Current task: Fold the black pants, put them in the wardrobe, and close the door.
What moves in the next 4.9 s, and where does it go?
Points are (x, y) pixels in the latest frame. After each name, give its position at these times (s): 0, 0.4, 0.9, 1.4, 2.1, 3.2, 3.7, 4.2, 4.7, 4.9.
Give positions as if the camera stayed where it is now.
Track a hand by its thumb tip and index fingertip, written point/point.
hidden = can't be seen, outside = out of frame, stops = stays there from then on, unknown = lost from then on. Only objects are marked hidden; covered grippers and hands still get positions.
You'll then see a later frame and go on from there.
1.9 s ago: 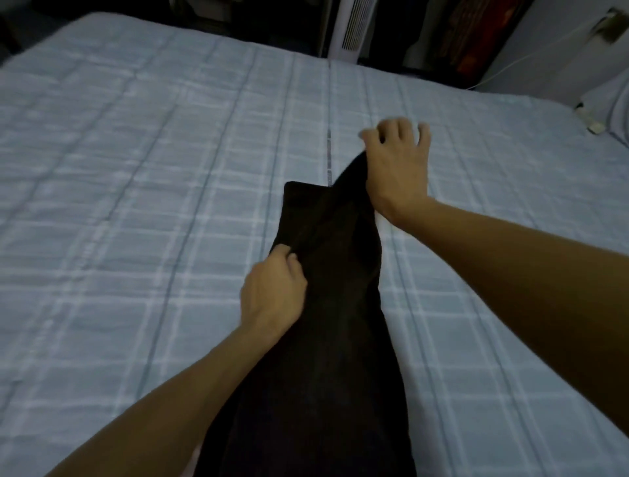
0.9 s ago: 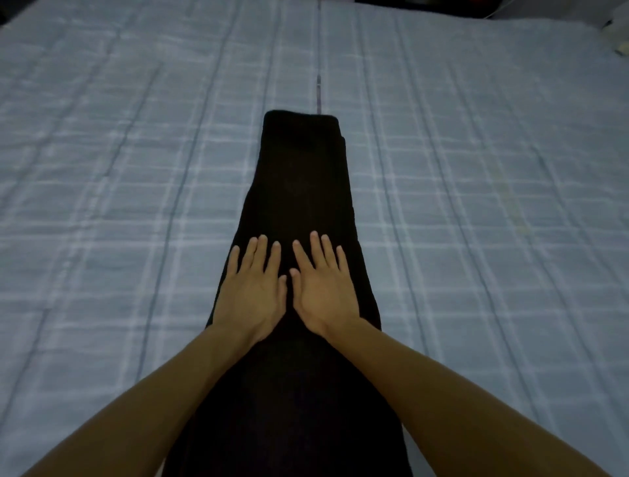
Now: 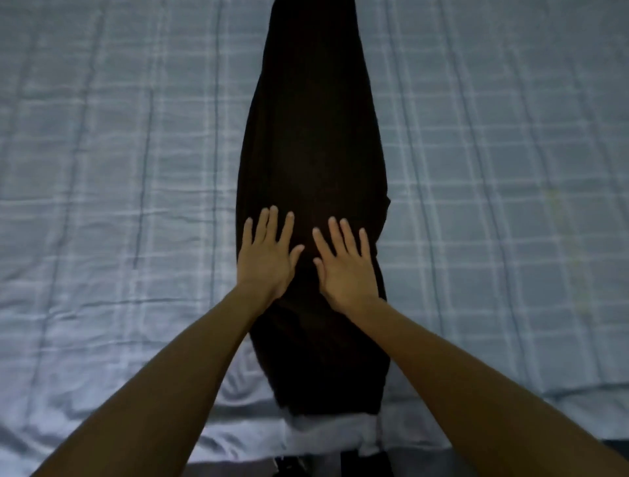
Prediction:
black pants: (313, 167) (313, 167) (313, 167) (306, 169) (306, 173) (311, 147) (309, 138) (311, 188) (306, 154) (310, 150)
left hand: (300, 244)/(287, 214) (313, 422)/(322, 354) (294, 397)/(307, 352) (253, 443)/(279, 395) (290, 262)/(279, 241) (243, 198)/(243, 212) (288, 268)/(284, 229) (257, 327)/(280, 276) (270, 204)/(279, 143) (297, 243)/(295, 180)
right hand: (319, 258)/(320, 231) (334, 344)/(334, 320) (342, 413)/(335, 357) (322, 433)/(314, 390) (318, 317)/(319, 266) (307, 279)/(292, 239) (311, 271)/(304, 215) (320, 313)/(309, 267) (324, 204)/(327, 143) (320, 233)/(329, 175)

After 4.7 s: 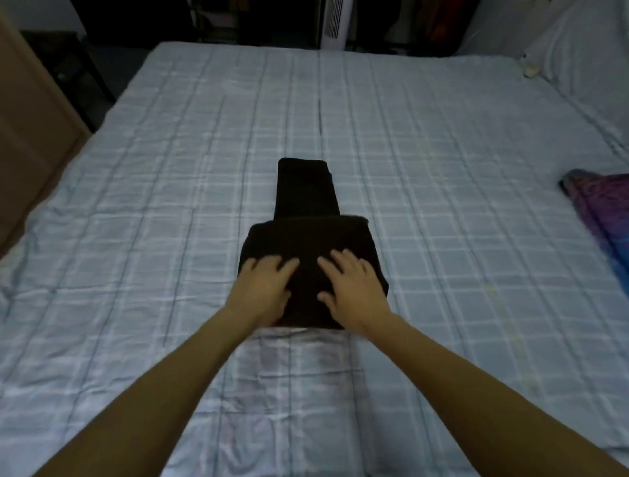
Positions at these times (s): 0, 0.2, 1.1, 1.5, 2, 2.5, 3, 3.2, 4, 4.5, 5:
black pants: (311, 258) (312, 253) (315, 321) (317, 269) (313, 255) (315, 251) (313, 245) (313, 242) (314, 259) (315, 243) (314, 235)
left hand: (287, 290)/(294, 251) (301, 320)/(301, 273) (303, 371)/(312, 352) (298, 248)/(297, 216) (308, 259)/(302, 238) (299, 266)/(301, 239) (306, 302)/(303, 243) (300, 285)/(300, 244) (288, 315)/(291, 266) (304, 276)/(305, 237) (290, 273)/(294, 239)
right hand: (323, 290)/(324, 252) (318, 312)/(325, 270) (331, 376)/(327, 358) (330, 257)/(334, 225) (308, 266)/(311, 232) (306, 292)/(308, 257) (313, 287)/(313, 233) (313, 279)/(310, 233) (321, 311)/(316, 264) (313, 285)/(317, 237) (321, 276)/(316, 238)

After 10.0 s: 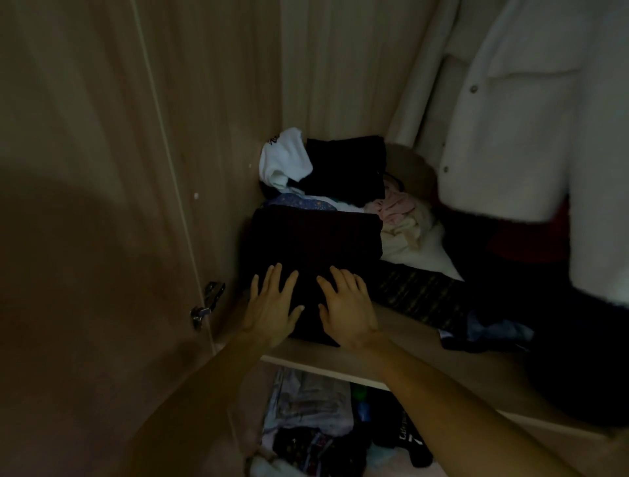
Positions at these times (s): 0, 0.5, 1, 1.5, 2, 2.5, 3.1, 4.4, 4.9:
left wooden wardrobe door: (93, 246) (93, 246) (93, 246) (93, 246) (93, 246) (93, 246) (93, 246) (287, 220) (290, 192)
left hand: (303, 301)/(295, 266) (315, 305)/(297, 263) (293, 282)/(280, 250) (291, 286)/(283, 264) (298, 320)/(281, 288) outside unknown
right hand: (323, 311)/(324, 282) (301, 315)/(320, 263) (282, 290)/(295, 246) (312, 300)/(314, 268) (329, 313)/(334, 281) outside/(231, 411) outside outside/(480, 444) (483, 383)/(475, 355)

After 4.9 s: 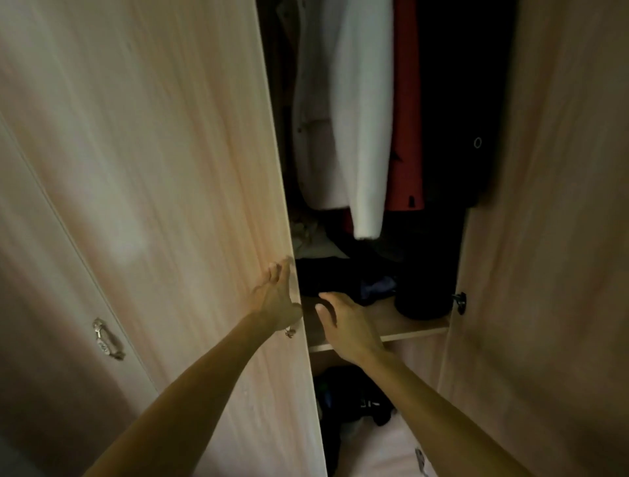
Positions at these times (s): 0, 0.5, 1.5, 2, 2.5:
left wooden wardrobe door: (187, 226) (203, 278) stops
right wooden wardrobe door: (555, 236) (555, 236) (581, 273) (467, 290) (408, 242)
left hand: (299, 306)/(288, 256) (325, 333)/(313, 299) outside (504, 408)/(466, 377) (314, 357)/(301, 342)
right hand: (320, 303)/(321, 292) (356, 340)/(361, 323) outside (504, 454)/(503, 414) (334, 374)/(345, 319)

